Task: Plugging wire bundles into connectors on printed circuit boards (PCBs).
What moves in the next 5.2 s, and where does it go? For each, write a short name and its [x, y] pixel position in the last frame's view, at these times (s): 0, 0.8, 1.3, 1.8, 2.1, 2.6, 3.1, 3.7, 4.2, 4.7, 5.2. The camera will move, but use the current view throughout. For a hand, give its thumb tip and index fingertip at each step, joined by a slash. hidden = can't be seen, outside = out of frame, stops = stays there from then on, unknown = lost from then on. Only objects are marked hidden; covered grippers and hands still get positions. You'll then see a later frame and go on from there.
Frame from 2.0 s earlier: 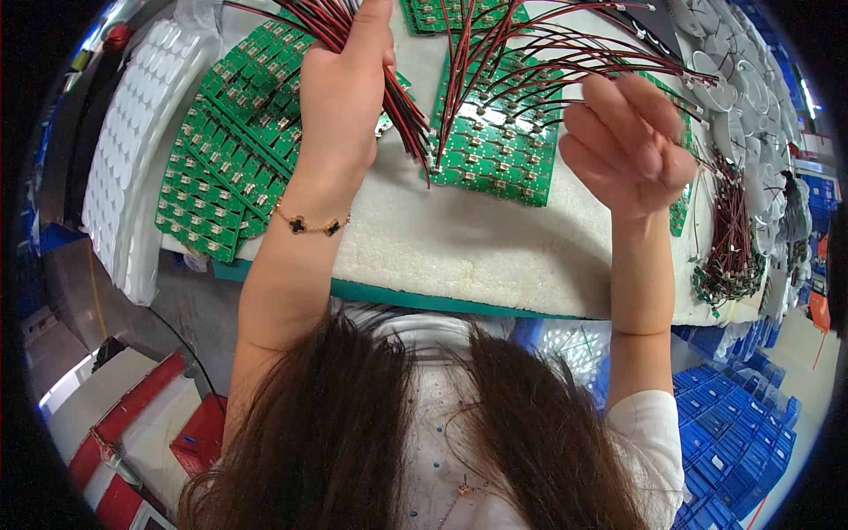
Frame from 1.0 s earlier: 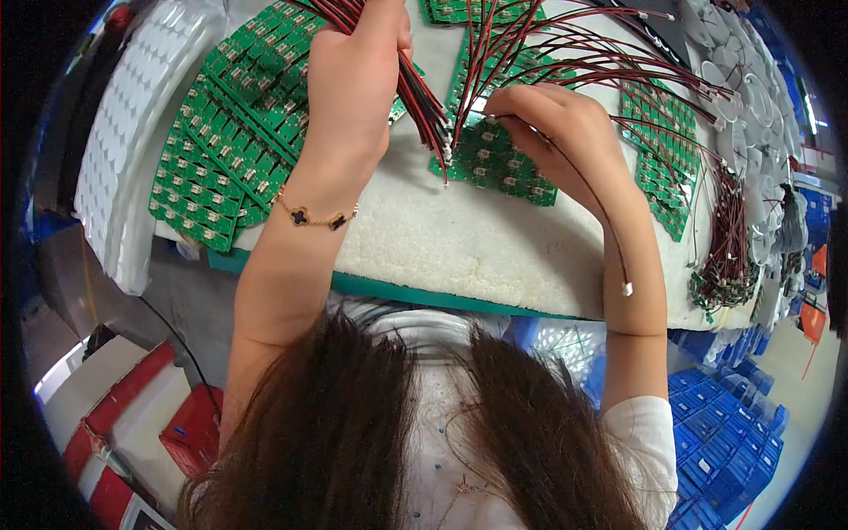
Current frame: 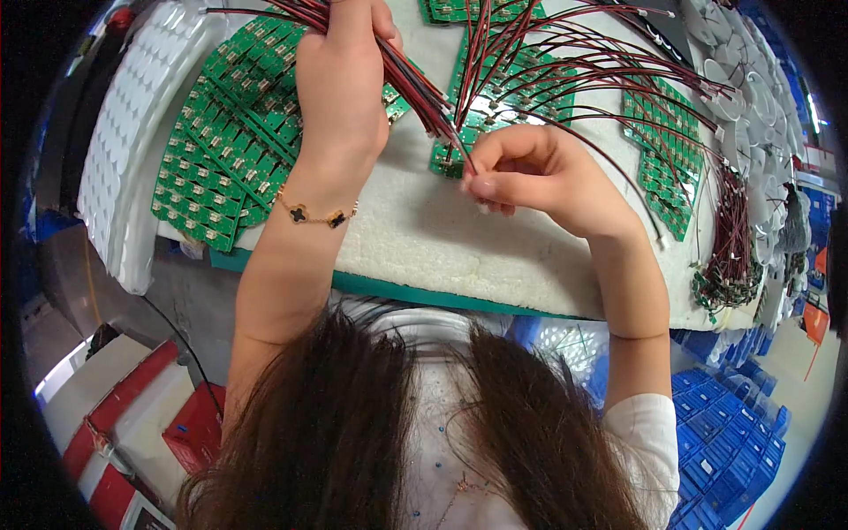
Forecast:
bundle of red and black wires: [364, 46] [373, 45] [377, 50] [372, 44] [380, 46] [393, 49] [397, 53] [407, 53] [410, 48] [396, 51] [360, 50]
red and black wire with white plugs: [413, 85] [545, 137] [478, 159] [513, 81] hidden hidden hidden hidden hidden hidden hidden
red and black wire with white plugs: hidden hidden hidden hidden hidden hidden [439, 80] [491, 82] [771, 158] [606, 157] [594, 184]
left hand: outside/[385, 40] outside/[393, 45] outside/[401, 44] outside/[401, 42] outside/[375, 67] outside/[387, 75] outside/[432, 58] outside/[444, 60] outside/[436, 56] outside/[426, 51] outside/[391, 45]
right hand: [485, 186]/[485, 187] [520, 127]/[516, 117] [512, 127]/[507, 114] [517, 121]/[526, 114] [514, 84]/[484, 76] [466, 161]/[483, 152] [541, 161]/[483, 180] [566, 154]/[549, 174] [736, 327]/[762, 277] [513, 149]/[511, 136] [519, 152]/[517, 145]

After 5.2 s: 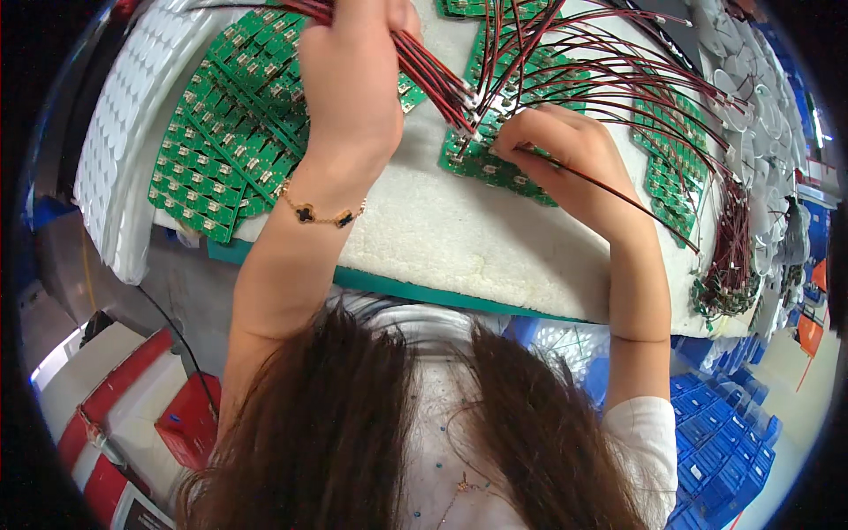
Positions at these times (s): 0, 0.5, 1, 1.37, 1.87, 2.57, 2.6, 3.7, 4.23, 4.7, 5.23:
bundle of red and black wires: [374, 37] [335, 33] [340, 33] [364, 31] [369, 35] [379, 32] [373, 33] [363, 32] [365, 32] [371, 33] [382, 35]
red and black wire with white plugs: [603, 187] [598, 195] [579, 179] hidden hidden hidden hidden hidden hidden hidden hidden
red and black wire with white plugs: hidden hidden hidden hidden [419, 72] hidden hidden [587, 150] [608, 170] [606, 209] [586, 122]
left hand: outside/[407, 33] outside/[323, 47] outside/[334, 52] outside/[380, 34] outside/[399, 53] outside/[410, 46] outside/[395, 42] outside/[380, 31] outside/[382, 31] outside/[383, 28] outside/[402, 35]
right hand: [528, 150]/[527, 143] [525, 151]/[523, 142] [515, 146]/[522, 139] [541, 89]/[515, 81] [498, 166]/[508, 150] [640, 284]/[669, 232] [599, 258]/[631, 213] [509, 165]/[515, 154] [518, 167]/[524, 161] [518, 171]/[523, 162] [510, 174]/[527, 175]

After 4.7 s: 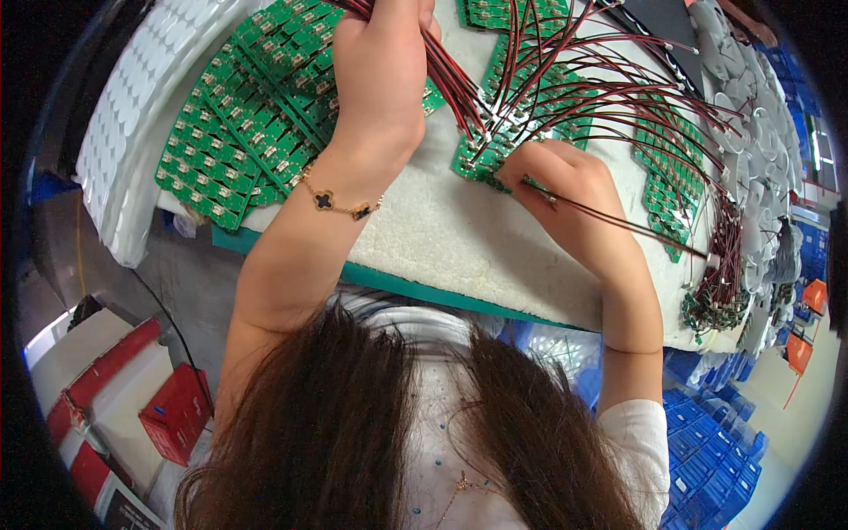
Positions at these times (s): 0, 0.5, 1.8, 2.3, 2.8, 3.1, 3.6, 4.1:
bundle of red and black wires: [404, 33] [416, 37] [500, 65] [471, 59] [489, 64] [472, 62] [468, 64] [462, 62]
red and black wire with white plugs: [610, 219] [595, 137] hidden hidden hidden hidden hidden hidden
red and black wire with white plugs: hidden hidden [622, 132] [626, 149] [623, 178] [624, 162] hidden hidden
red and black wire with white plugs: hidden hidden hidden hidden [507, 103] [486, 105] [562, 167] [630, 182]
left hand: outside/[417, 30] outside/[435, 39] [581, 42]/[565, 101] [517, 17]/[527, 60] [520, 37]/[556, 78] [519, 25]/[543, 61] [508, 4]/[553, 56] [503, 1]/[545, 55]
right hand: [528, 179]/[534, 170] [521, 181]/[536, 183] [675, 191]/[650, 178] [557, 136]/[566, 127] [560, 137]/[561, 126] [565, 143]/[578, 139] [560, 206]/[555, 195] [556, 151]/[557, 139]

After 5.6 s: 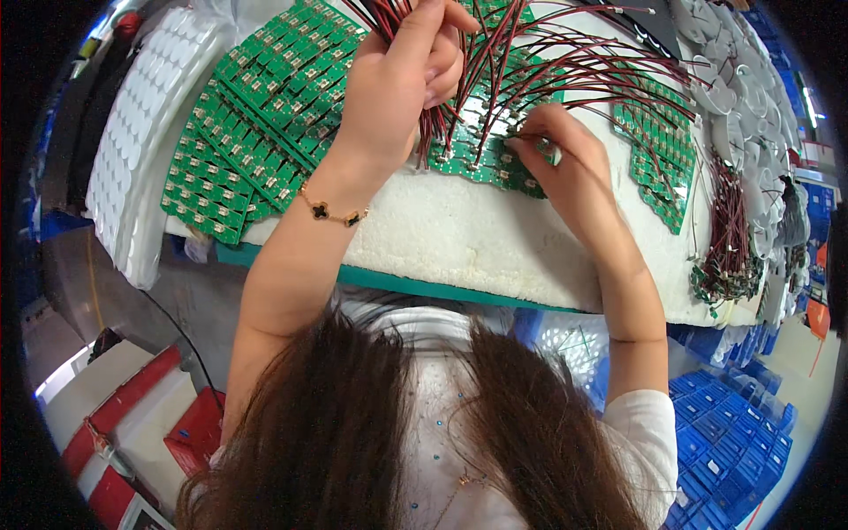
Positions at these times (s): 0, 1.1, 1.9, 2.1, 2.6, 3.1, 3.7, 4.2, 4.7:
bundle of red and black wires: [411, 61] [439, 70] [412, 64] [406, 61] [411, 64] [409, 63] [410, 65] [397, 64] [384, 63]
red and black wire with white plugs: hidden [479, 95] [598, 124] [612, 131] [611, 141] [599, 125] [606, 131] stops
red and black wire with white plugs: hidden hidden hidden hidden hidden hidden [605, 173] [604, 208] [557, 240]
left hand: [435, 5]/[482, 41] [506, 38]/[515, 77] [448, 15]/[470, 40] [448, 16]/[470, 37] [445, 19]/[466, 46] [442, 7]/[469, 35] [452, 10]/[478, 40] [428, 1]/[459, 22] outside/[442, 14]
right hand: [526, 138]/[533, 132] [537, 176]/[550, 177] [534, 156]/[540, 142] [526, 153]/[526, 143] [528, 158]/[529, 145] [537, 154]/[555, 153] [539, 226]/[540, 200] [529, 173]/[525, 161] [521, 174]/[515, 163]

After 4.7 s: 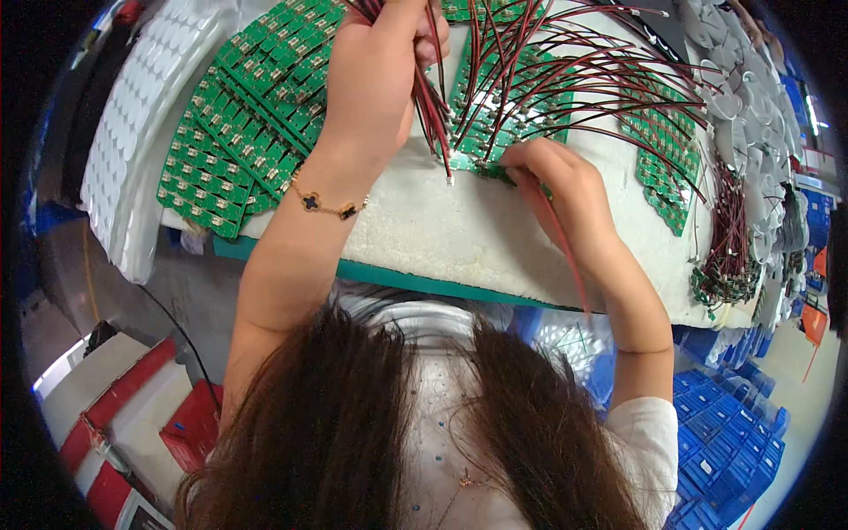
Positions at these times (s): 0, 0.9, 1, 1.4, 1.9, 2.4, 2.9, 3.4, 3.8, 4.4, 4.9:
bundle of red and black wires: [398, 50] [422, 62] [416, 61] [416, 60] [413, 58] [410, 56] [414, 57] [420, 59] [419, 58] stops
red and black wire with white plugs: [564, 238] [621, 153] [621, 153] hidden hidden hidden hidden hidden hidden hidden hidden
red and black wire with white plugs: hidden [508, 71] [539, 162] [642, 126] [636, 132] [633, 146] [634, 143] hidden hidden hidden hidden
red and black wire with white plugs: hidden [430, 116] [422, 117] [430, 116] [430, 115] [430, 114] [452, 106] [645, 154] [639, 159] [644, 173] [648, 173]
left hand: outside/[460, 4] [485, 7]/[514, 44] [474, 1]/[514, 32] [463, 3]/[503, 28] unknown
right hand: [529, 170]/[524, 159] [503, 155]/[502, 154] [541, 191]/[538, 176] [584, 132]/[583, 120] [569, 127]/[565, 111] [576, 125]/[591, 121] [451, 169]/[453, 168] [568, 193]/[579, 174] [564, 148]/[565, 134] [566, 141]/[586, 139] [468, 195]/[474, 190]

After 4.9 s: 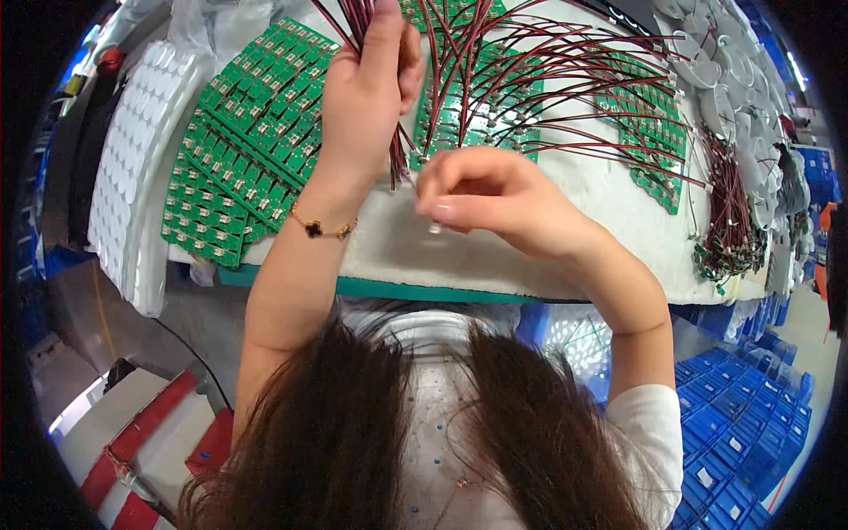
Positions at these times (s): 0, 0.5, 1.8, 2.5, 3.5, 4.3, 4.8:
red and black wire with white plugs: [411, 139] [607, 196] [607, 166] stops
red and black wire with white plugs: hidden hidden [442, 106] [583, 107] [574, 248] [537, 253] [528, 253]
left hand: [393, 22]/[419, 69] [430, 8]/[447, 41] [413, 24]/[438, 46] unknown
right hand: [442, 207]/[449, 201] [541, 157]/[538, 144] [461, 205]/[468, 202] [548, 177]/[549, 165] [545, 181]/[540, 170] [539, 181]/[533, 175] [555, 188]/[561, 147]

